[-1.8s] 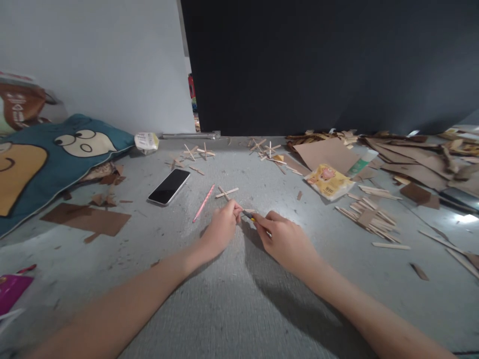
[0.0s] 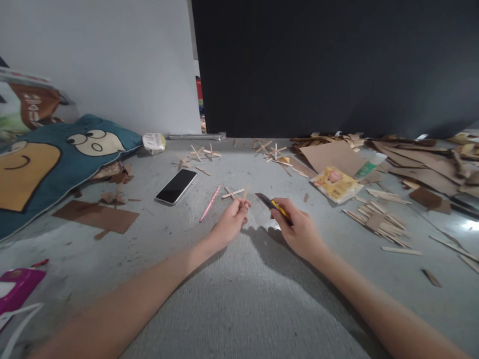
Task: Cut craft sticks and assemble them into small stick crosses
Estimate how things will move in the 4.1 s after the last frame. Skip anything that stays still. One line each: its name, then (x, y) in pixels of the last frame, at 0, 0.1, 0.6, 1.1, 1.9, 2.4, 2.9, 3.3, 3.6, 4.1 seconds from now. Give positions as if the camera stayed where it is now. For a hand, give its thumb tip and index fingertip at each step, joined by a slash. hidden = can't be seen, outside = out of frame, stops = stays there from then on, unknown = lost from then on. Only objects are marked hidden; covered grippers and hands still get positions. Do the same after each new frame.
yellow and black utility knife: (275, 207) (276, 207) (271, 214) (270, 215) (266, 217) (268, 217) stops
left hand: (251, 204)/(249, 210) (250, 201)/(252, 209) (250, 203)/(250, 216) (249, 207)/(251, 217) (241, 213)/(247, 216) (235, 217)/(246, 217) stops
right hand: (272, 211)/(269, 206) (273, 210)/(268, 204) (271, 216)/(260, 202) (270, 217)/(259, 204) (269, 221)/(259, 204) (264, 219)/(256, 209) (264, 220)/(256, 208) (260, 222)/(254, 208) stops

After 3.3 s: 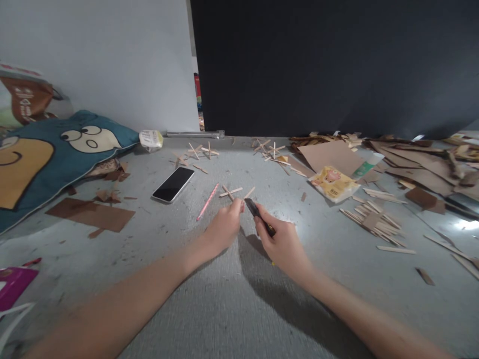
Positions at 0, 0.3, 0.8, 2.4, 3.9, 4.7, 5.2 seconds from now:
yellow and black utility knife: (263, 219) (262, 221) (264, 220) (259, 219) (275, 211) (269, 210) (257, 222)
wooden craft stick: (247, 196) (247, 198) (246, 198) (247, 195) (258, 207) (255, 209) (241, 195)
left hand: (232, 216)/(243, 215) (232, 215)/(243, 215) (234, 215)/(244, 215) (248, 204)/(243, 216) unknown
right hand: (257, 221)/(251, 207) (257, 222)/(250, 209) (257, 221)/(249, 209) (254, 217)/(247, 205) (259, 212)/(258, 214) (256, 209)/(257, 214) (248, 221)/(248, 223)

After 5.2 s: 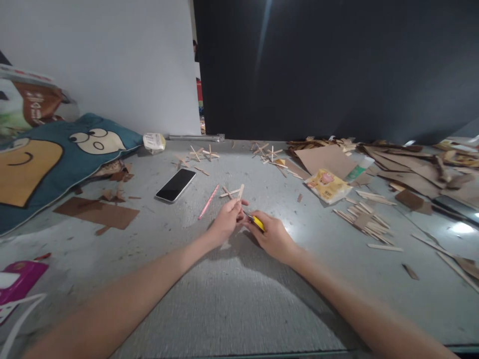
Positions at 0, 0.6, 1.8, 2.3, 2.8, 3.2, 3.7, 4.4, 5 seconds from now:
yellow and black utility knife: (256, 221) (277, 202) (272, 205) (278, 203) (278, 202) (275, 204) (268, 207) (273, 203) (279, 203)
wooden craft stick: (240, 195) (250, 200) (249, 204) (252, 207) (260, 211) (250, 206) (246, 204) (246, 198) (261, 214)
left hand: (248, 199)/(248, 208) (257, 207)/(249, 213) (245, 197)/(246, 209) (244, 197)/(249, 222) (260, 217)/(257, 227) (255, 204)/(249, 213) (260, 209)/(259, 211) (256, 208)/(248, 213) (259, 213)/(258, 229)
right hand: (247, 220)/(247, 222) (265, 203)/(265, 196) (258, 208)/(262, 217) (264, 204)/(267, 213) (265, 204)/(267, 212) (263, 205)/(267, 216) (257, 207)/(261, 219) (260, 206)/(260, 208) (265, 201)/(267, 207)

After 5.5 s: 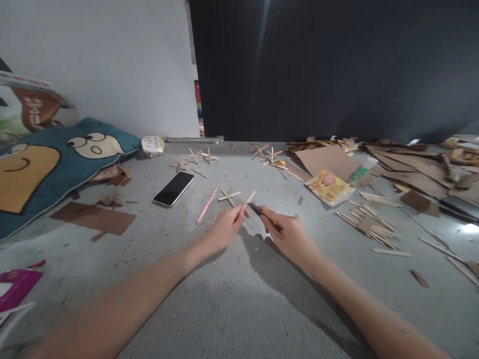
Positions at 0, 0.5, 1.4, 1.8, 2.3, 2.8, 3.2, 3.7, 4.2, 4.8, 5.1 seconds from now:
yellow and black utility knife: (267, 217) (268, 217) (263, 220) (262, 223) (259, 227) (261, 230) (272, 211) (273, 216) (271, 214) (266, 214) (266, 214)
wooden craft stick: (249, 201) (250, 200) (249, 202) (249, 202) (245, 198) (244, 197) (254, 202) (256, 212) stops
left hand: (245, 210)/(247, 219) (242, 213)/(245, 219) (232, 220)/(242, 220) (233, 219)/(242, 220) (244, 205)/(242, 218) (244, 200)/(243, 216) (251, 211)/(248, 226) (254, 217)/(252, 231) (255, 217)/(254, 233) (253, 214)/(253, 230) (254, 213)/(251, 230)
right hand: (263, 218)/(255, 212) (263, 218)/(256, 211) (257, 217)/(257, 227) (253, 217)/(257, 228) (251, 217)/(248, 223) (252, 216)/(249, 222) (258, 213)/(260, 217) (259, 214)/(257, 214) (257, 215)/(258, 218) (255, 213)/(255, 217) (254, 213)/(254, 216)

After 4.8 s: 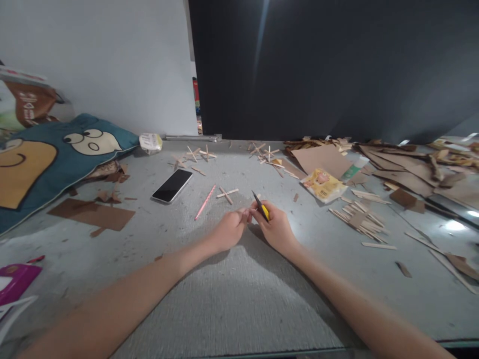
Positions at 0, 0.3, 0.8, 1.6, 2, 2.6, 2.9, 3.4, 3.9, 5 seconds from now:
yellow and black utility knife: (263, 209) (262, 209) (267, 208) (264, 210) (255, 214) (280, 208) stops
wooden craft stick: (251, 208) (250, 208) (239, 193) (252, 207) (232, 192) (206, 179) (209, 181) (228, 188) (226, 189) (229, 197)
craft stick cross: (226, 193) (226, 193) (226, 193) (226, 193) (226, 193) (221, 194) (233, 192) (233, 198) stops
left hand: (250, 210)/(250, 226) (251, 210)/(248, 226) (239, 196)/(238, 211) (251, 211)/(250, 227) (234, 195)/(237, 209) (208, 183)/(212, 197) (210, 183)/(215, 195) (223, 190)/(225, 192) (220, 191)/(225, 192) (232, 195)/(229, 192)
right hand: (252, 209)/(252, 213) (251, 209)/(251, 213) (254, 207)/(254, 211) (253, 211)/(252, 215) (247, 215)/(245, 215) (225, 199)/(226, 196) (243, 196)/(236, 197) (249, 205)/(235, 205) (249, 206)/(235, 207) (247, 203)/(235, 203)

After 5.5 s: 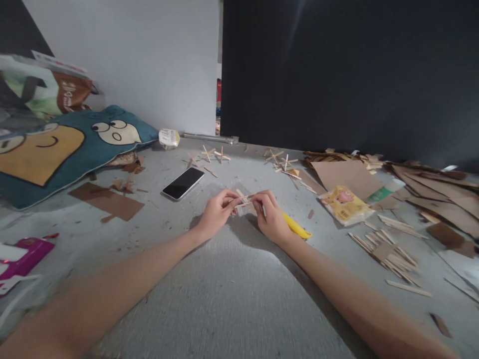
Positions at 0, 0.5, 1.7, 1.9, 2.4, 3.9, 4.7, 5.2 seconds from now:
wooden craft stick: (244, 199) (243, 200) (243, 198) (246, 198) (246, 197) (248, 202) (249, 208) (250, 208)
craft stick cross: (244, 201) (244, 202) (243, 202) (244, 203) (243, 203) (243, 206) (246, 213) (248, 213)
left hand: (243, 198)/(239, 201) (243, 199)/(240, 201) (245, 203)/(236, 195) (246, 205)/(236, 197) (245, 204)/(235, 196) (246, 204)/(239, 198) (250, 214)/(239, 205) (251, 213)/(239, 205)
right hand: (255, 203)/(249, 204) (256, 202)/(250, 203) (250, 199)/(247, 199) (247, 203)/(244, 205) (246, 204)/(243, 205) (248, 204)/(244, 208) (249, 209)/(245, 214) (250, 210)/(247, 215)

